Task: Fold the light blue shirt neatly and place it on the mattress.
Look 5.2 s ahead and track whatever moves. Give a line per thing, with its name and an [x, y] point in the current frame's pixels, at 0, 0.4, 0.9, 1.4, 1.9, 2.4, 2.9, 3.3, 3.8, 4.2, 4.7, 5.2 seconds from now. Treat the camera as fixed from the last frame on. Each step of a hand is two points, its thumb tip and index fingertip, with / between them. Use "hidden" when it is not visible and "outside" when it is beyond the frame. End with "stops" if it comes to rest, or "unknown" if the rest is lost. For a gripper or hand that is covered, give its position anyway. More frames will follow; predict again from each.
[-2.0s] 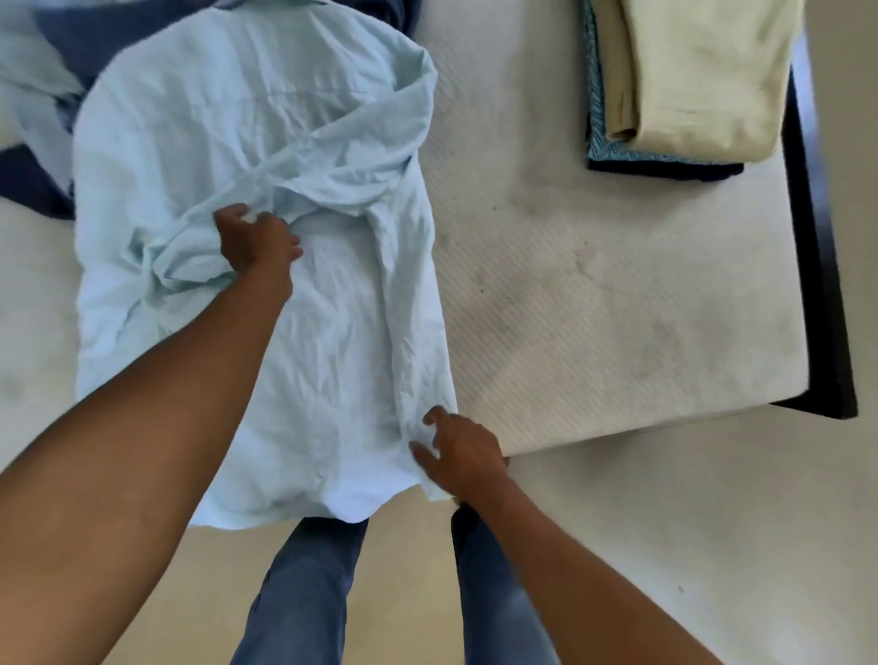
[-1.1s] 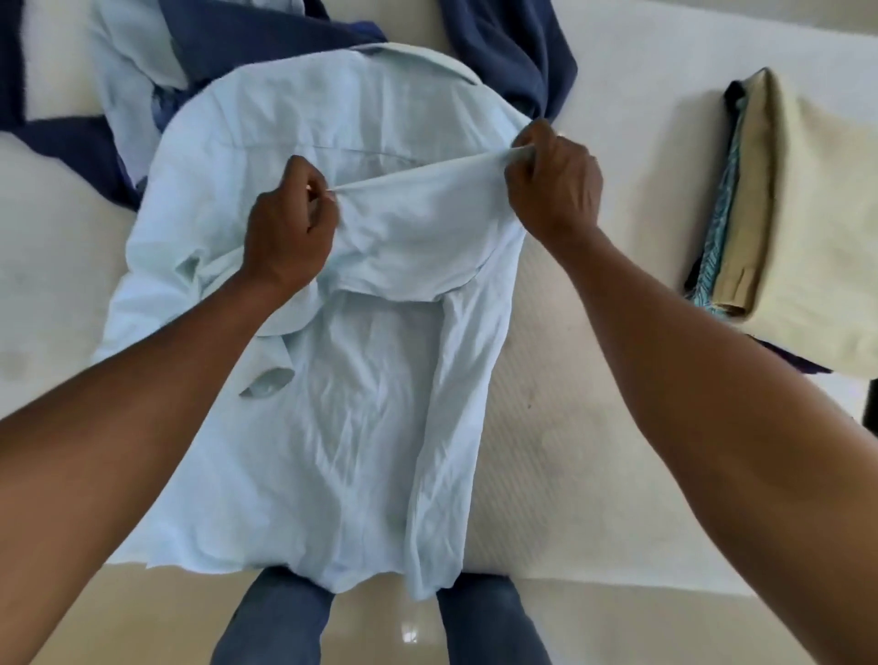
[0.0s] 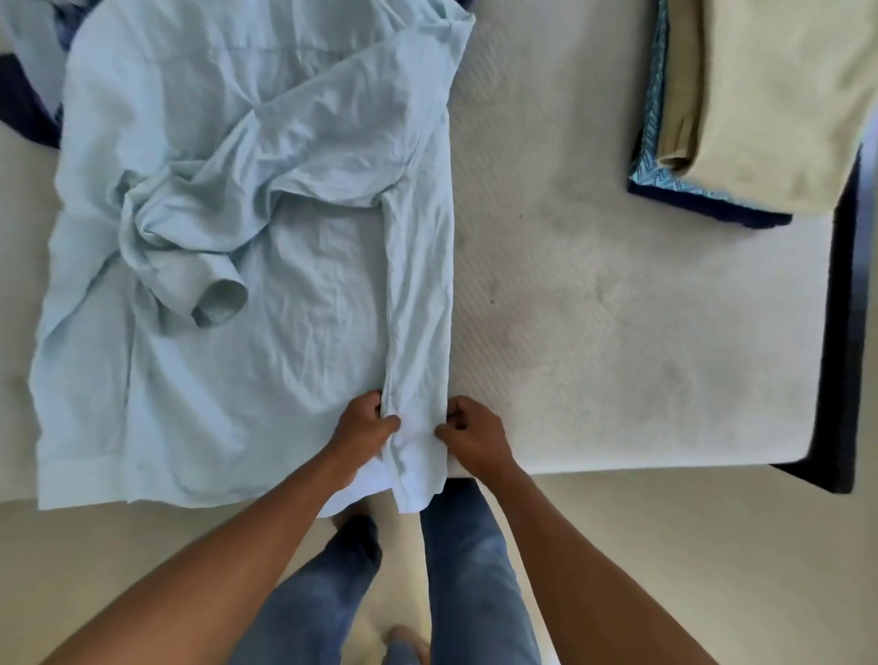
light blue button-up shirt: [268, 233] [259, 252] [265, 246] [204, 226] [246, 236] [235, 248] [237, 255] [238, 258] [242, 260] [245, 258] [241, 222] [221, 221]
left hand: [400, 429]/[401, 409] [345, 490]/[361, 485] [218, 216]/[131, 162] [310, 301]/[305, 275] [360, 381]/[327, 293] [351, 403]/[324, 427] [352, 427]/[362, 434] [357, 476]/[365, 465] [363, 515]/[367, 479] [343, 376]/[326, 394] [324, 193]/[321, 185] [294, 192]/[298, 212]
right hand: [434, 441]/[441, 434] [447, 488]/[451, 480] [370, 242]/[369, 187] [386, 234]/[375, 257] [394, 338]/[395, 343] [397, 374]/[402, 370] [389, 435]/[377, 420] [384, 460]/[386, 452] [415, 495]/[422, 499] [400, 379]/[418, 364] [455, 40]/[475, 31] [449, 56]/[479, 52]

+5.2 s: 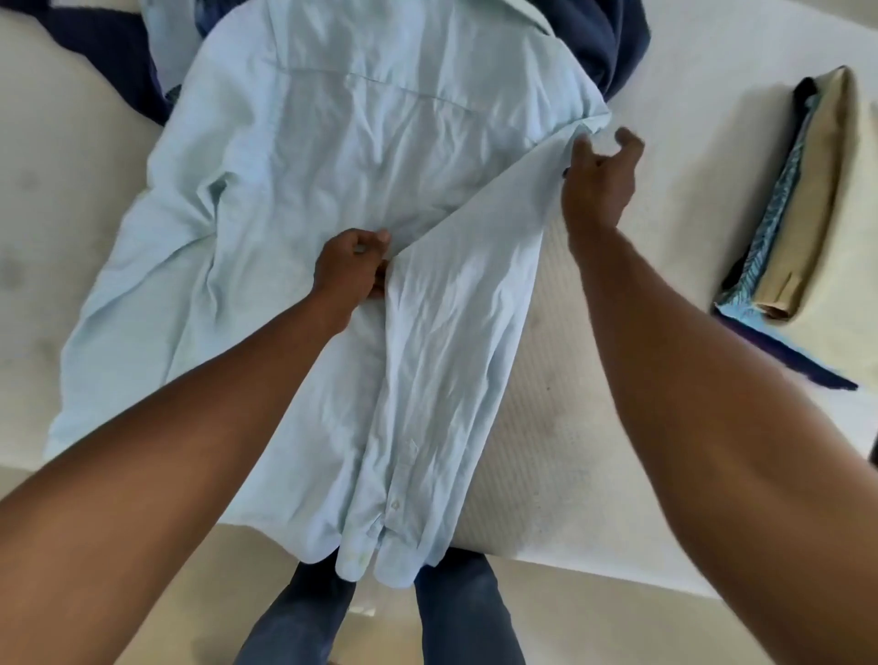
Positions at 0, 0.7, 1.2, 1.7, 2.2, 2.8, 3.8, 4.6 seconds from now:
light blue button-up shirt: [309, 247] [328, 273] [328, 289] [333, 284] [319, 252] [343, 274] [229, 188] [332, 271]
left hand: [390, 237]/[384, 252] [387, 422]/[377, 424] [377, 525]/[371, 504] [409, 362]/[387, 336] [407, 244]/[406, 243] [244, 256]/[232, 233] outside [189, 390]/[168, 376]
right hand: [586, 149]/[612, 148] [474, 431]/[478, 436] [426, 554]/[440, 548] [480, 373]/[498, 359] [594, 125]/[614, 112] [407, 270]/[403, 241] [176, 121]/[190, 113] outside

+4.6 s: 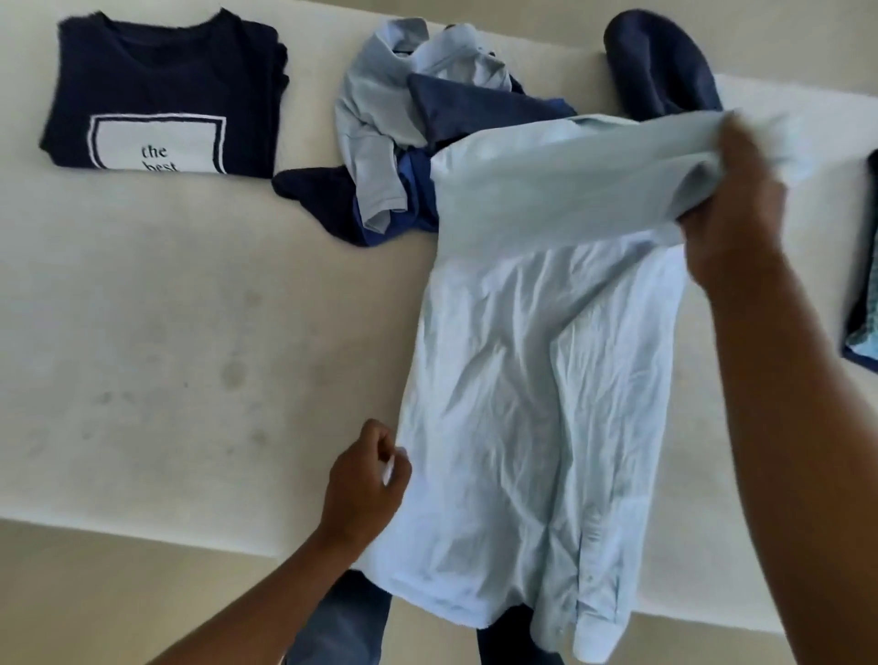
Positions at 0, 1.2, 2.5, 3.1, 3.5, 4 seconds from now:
light blue button-up shirt: [535, 350] [533, 346] [562, 340] [557, 347] [581, 376] [553, 379]
left hand: [413, 464]/[394, 453] [384, 520]/[366, 511] [482, 166]/[453, 174] [492, 320]/[497, 286] [455, 335]/[477, 348] [460, 511]/[438, 488]
right hand: [748, 129]/[723, 134] [487, 278]/[483, 296] [701, 317]/[704, 318] [715, 310]/[709, 311] [664, 292]/[656, 276] [501, 500]/[512, 491]

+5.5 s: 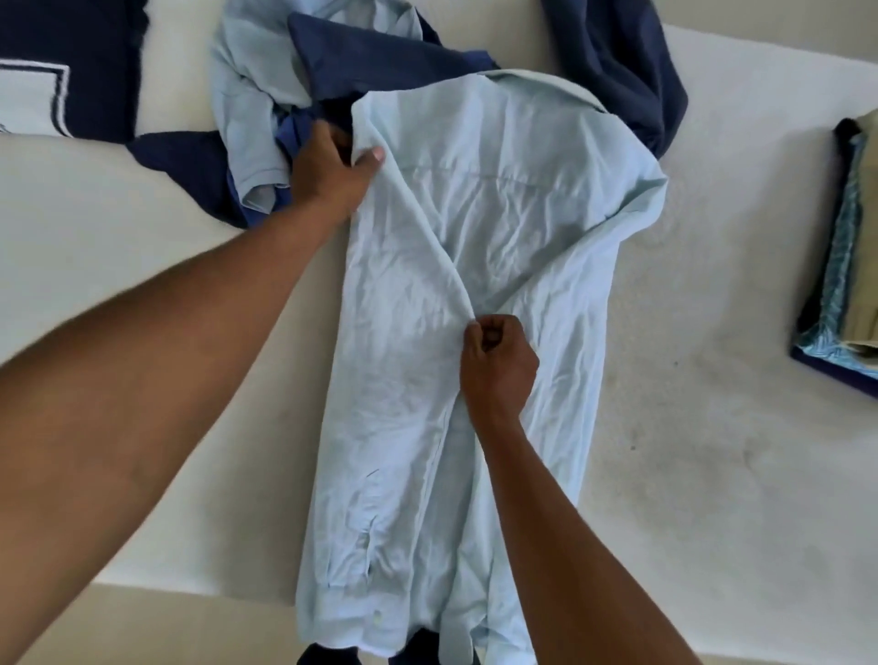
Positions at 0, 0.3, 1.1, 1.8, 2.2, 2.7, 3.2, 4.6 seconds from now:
light blue button-up shirt: [466, 322] [474, 336] [466, 404] [451, 467] [482, 354] [492, 296] [489, 289] [508, 185]
left hand: [379, 147]/[350, 150] [377, 341]/[346, 334] [325, 604]/[320, 591] [289, 648]/[266, 580] [312, 379]/[325, 382] [398, 377]/[382, 380] [479, 337]/[475, 337] [358, 4]/[374, 55]
right hand: [483, 323]/[485, 327] [553, 362]/[587, 357] [504, 618]/[555, 604] outside/[562, 661] [645, 450]/[624, 450] [559, 400]/[550, 387] [510, 367]/[493, 347] [745, 114]/[701, 153]

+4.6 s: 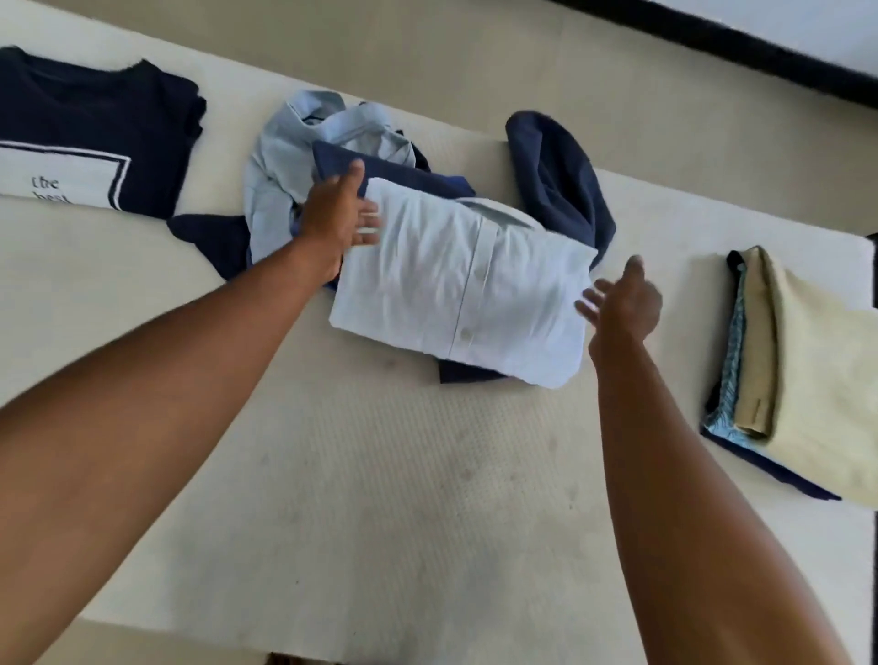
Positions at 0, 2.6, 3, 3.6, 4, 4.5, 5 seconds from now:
light blue button-up shirt: [466, 288] hidden outside outside outside outside outside

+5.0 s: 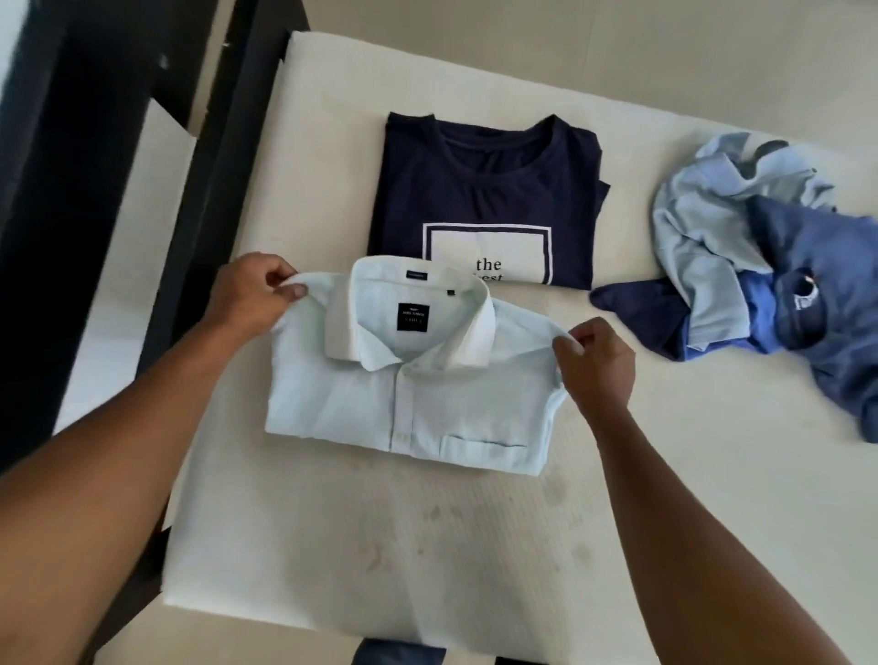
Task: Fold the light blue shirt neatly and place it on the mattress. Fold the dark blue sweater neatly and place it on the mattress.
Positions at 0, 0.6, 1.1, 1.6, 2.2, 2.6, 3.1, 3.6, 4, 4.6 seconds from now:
light blue button-up shirt: [414, 373] [424, 374] [422, 372] [423, 369] [416, 391] [408, 376] [392, 367] stops
left hand: [303, 289]/[294, 283] [354, 352]/[324, 313] [396, 402]/[389, 357] [321, 397]/[275, 376] [314, 385]/[307, 387] [310, 378]/[284, 375] [369, 454]/[337, 404] [773, 629]/[754, 535] outside outside
right hand: [564, 340]/[568, 341] [488, 386]/[536, 346] [426, 410]/[443, 364] [506, 428]/[551, 396] [522, 389]/[526, 385] [508, 399]/[534, 386] [533, 452]/[562, 438] outside outside outside

